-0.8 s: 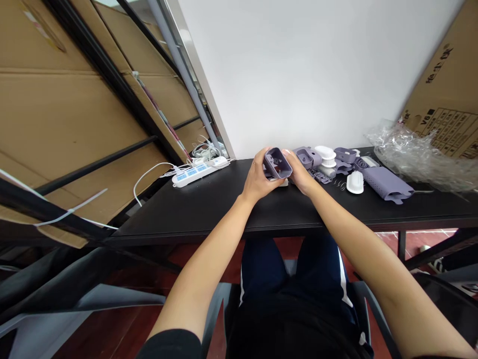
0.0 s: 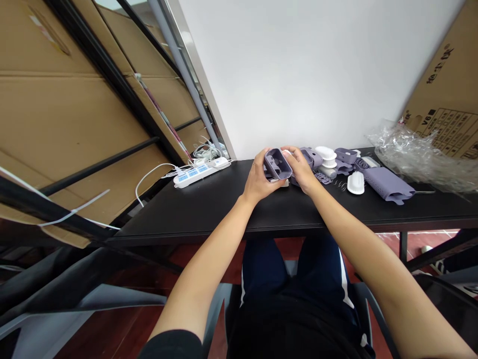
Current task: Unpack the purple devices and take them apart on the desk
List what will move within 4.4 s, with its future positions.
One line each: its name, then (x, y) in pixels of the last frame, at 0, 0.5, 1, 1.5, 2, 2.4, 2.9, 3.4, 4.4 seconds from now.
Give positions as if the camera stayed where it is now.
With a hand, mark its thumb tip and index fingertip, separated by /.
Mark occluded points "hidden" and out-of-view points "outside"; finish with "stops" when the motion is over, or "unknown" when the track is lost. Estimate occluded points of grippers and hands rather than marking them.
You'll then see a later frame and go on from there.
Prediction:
purple device shell: (277, 166) (259, 154) (245, 162) (251, 170) (253, 173) stops
white oval plastic insert: (287, 154) (296, 149) (319, 143) (296, 154) (286, 160) (281, 166) (276, 173) stops
left hand: (286, 180)/(266, 148) (274, 164)/(245, 137) (235, 153)/(245, 156) (249, 160)/(244, 162) unknown
right hand: (282, 151)/(281, 151) (303, 138)/(297, 142) (322, 135)/(316, 136) (293, 159)/(291, 148) (286, 165)/(285, 156) (282, 171)/(279, 161) (288, 176)/(276, 167) (289, 170)/(279, 163) (429, 193)/(432, 194)

